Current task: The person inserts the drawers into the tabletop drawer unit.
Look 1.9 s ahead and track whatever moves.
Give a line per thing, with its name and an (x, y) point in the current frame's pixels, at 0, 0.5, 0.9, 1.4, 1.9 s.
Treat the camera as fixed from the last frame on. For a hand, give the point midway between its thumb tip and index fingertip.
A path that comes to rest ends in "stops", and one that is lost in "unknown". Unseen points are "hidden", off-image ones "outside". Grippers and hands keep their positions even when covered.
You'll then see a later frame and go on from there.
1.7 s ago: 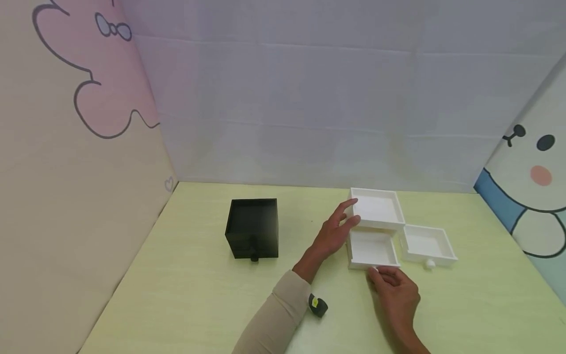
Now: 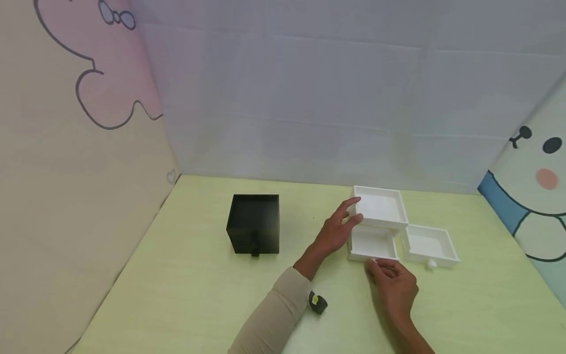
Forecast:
right hand: (371, 260) (369, 257) (369, 253) (369, 248) (368, 246)

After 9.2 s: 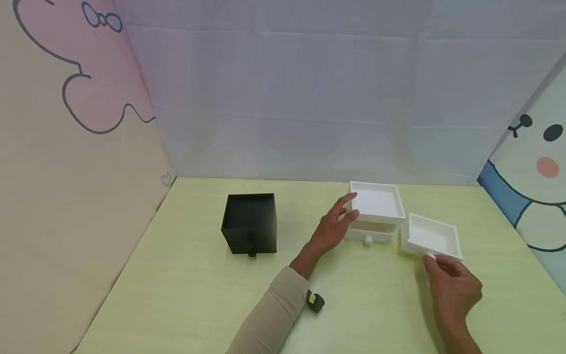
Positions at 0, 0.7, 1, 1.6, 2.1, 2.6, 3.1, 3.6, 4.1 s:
white drawer with knob: hidden (429, 243) (429, 246) (426, 252) (417, 254) (406, 253) (396, 250) (384, 246) (379, 243)

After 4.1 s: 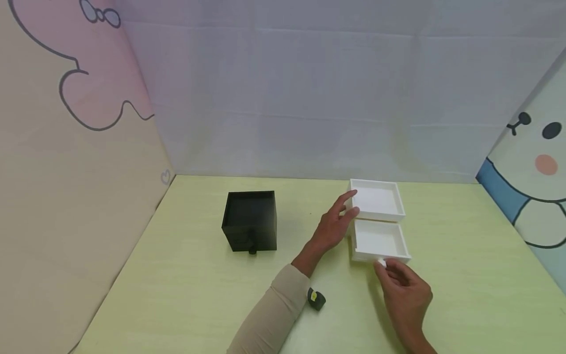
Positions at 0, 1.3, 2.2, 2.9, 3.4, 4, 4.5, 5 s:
white drawer with knob: (379, 241) (379, 237) (378, 237) (377, 236) (376, 235) (373, 233) stops
right hand: (378, 263) (376, 260) (376, 258) (375, 257) (375, 253) (372, 250) (374, 247) (373, 243)

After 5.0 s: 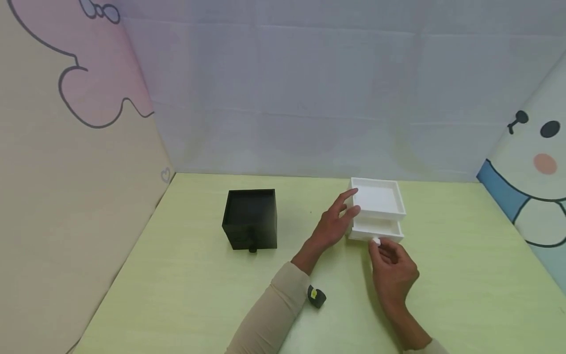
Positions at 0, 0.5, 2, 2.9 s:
right hand: (374, 241) (373, 239) (372, 227) (373, 226)

